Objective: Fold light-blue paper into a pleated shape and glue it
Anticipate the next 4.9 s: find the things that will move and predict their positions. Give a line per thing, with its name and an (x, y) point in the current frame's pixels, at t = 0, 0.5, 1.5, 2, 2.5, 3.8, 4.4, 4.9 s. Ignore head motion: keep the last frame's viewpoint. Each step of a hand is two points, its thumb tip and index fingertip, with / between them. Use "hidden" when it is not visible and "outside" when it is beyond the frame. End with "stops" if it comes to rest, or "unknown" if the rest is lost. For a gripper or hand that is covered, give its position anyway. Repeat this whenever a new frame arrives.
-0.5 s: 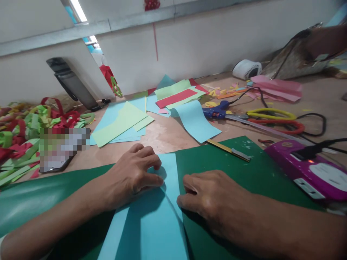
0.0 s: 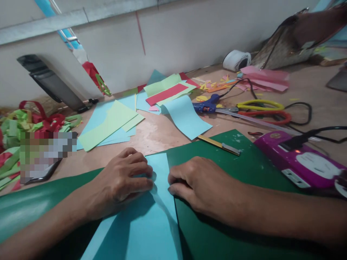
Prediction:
large light-blue folded paper: (145, 222) (158, 227) (156, 228) (156, 242) (157, 250) (166, 247) (162, 243) (156, 237)
left hand: (150, 183)/(151, 191) (164, 192)/(158, 201) (162, 184)/(165, 192) (158, 184)/(159, 184) (156, 182)/(156, 183) (164, 187)/(159, 178) (158, 181)/(157, 175) (146, 171)/(152, 170)
right hand: (172, 189)/(178, 193) (175, 188)/(177, 187) (181, 190)/(184, 195) (181, 188)/(172, 179) (178, 198)/(182, 208) (189, 197)/(176, 213) (186, 201)/(176, 216) (192, 190)/(176, 211)

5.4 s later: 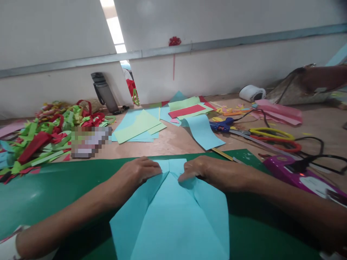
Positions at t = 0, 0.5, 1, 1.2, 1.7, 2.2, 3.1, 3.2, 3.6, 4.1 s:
large light-blue folded paper: (171, 213) (174, 211) (175, 212) (179, 209) (176, 207) (171, 199) (180, 198) (175, 212) (178, 220) (178, 208)
left hand: (155, 174)/(163, 175) (159, 173)/(169, 174) (160, 177)/(166, 180) (160, 178)/(169, 178) (160, 183)/(172, 176) (162, 177)/(168, 172) (158, 179)/(167, 176) (155, 166)/(164, 166) (161, 174)/(157, 162) (163, 175)/(164, 154)
right hand: (195, 182)/(185, 191) (188, 187)/(194, 189) (188, 185)/(191, 187) (187, 184)/(189, 184) (186, 187)/(194, 183) (198, 191)/(195, 195) (203, 182)/(186, 188) (199, 169)/(182, 171) (177, 162)/(177, 149) (177, 165)/(174, 160)

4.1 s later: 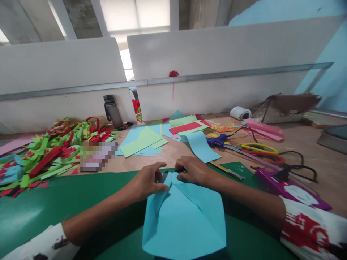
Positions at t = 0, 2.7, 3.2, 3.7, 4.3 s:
blue hot glue gun: (217, 141) (208, 117) (185, 118) (189, 135) (207, 128)
left hand: (167, 186)/(167, 167) (128, 139)/(131, 134) (182, 139)/(179, 124) (188, 138)/(191, 135) (205, 132)/(206, 131)
right hand: (180, 177)/(177, 172) (212, 122)/(215, 120) (197, 122)/(196, 123) (194, 137)/(189, 134) unknown

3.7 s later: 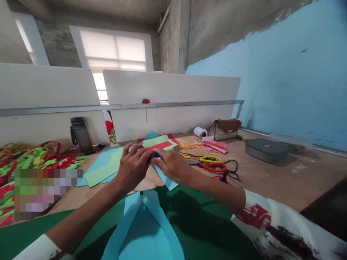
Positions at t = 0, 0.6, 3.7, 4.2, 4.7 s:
blue hot glue gun: (153, 155) (168, 148) (131, 161) (124, 152) (136, 157)
curved light-blue paper strip: (170, 181) (170, 181) hidden hidden (128, 160)
left hand: (151, 157)/(153, 155) (165, 151)/(166, 150) (130, 161)/(131, 161) (124, 154)/(124, 152) (130, 159)/(131, 154)

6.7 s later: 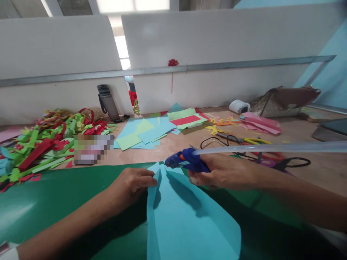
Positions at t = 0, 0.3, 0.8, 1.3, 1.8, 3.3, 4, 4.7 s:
large light-blue folded paper: hidden (179, 219) (179, 217) (180, 216) (183, 215) (185, 214) (186, 213) (187, 211)
blue hot glue gun: (187, 160) (183, 159) (181, 158) (179, 158) (179, 159) (180, 160) (191, 145) (193, 148)
right hand: (187, 181)/(196, 180) (184, 179)/(194, 181) (179, 178)/(191, 178) (177, 177)/(191, 175) (177, 175)/(197, 175) (177, 176)/(196, 175) (181, 155)/(199, 174) (185, 157)/(186, 164)

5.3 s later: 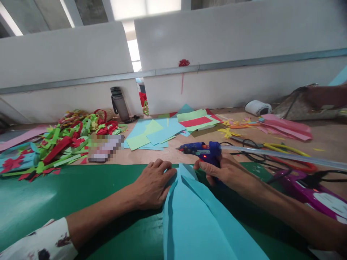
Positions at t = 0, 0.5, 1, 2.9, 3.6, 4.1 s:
large light-blue folded paper: (200, 219) (205, 227) (208, 231) (209, 226) (200, 225) (195, 223)
blue hot glue gun: (205, 152) (199, 161) (186, 160) (185, 151) (202, 153) (203, 152)
left hand: (172, 187)/(178, 176) (174, 187)/(173, 190) (174, 186)/(175, 189) (172, 186)/(175, 188) (172, 182)/(175, 185) (175, 180)/(187, 176)
right hand: (197, 161)/(196, 168) (198, 180)/(215, 182) (188, 177)/(202, 173) (185, 165)/(200, 166) (188, 160)/(192, 157) (189, 161)/(191, 160)

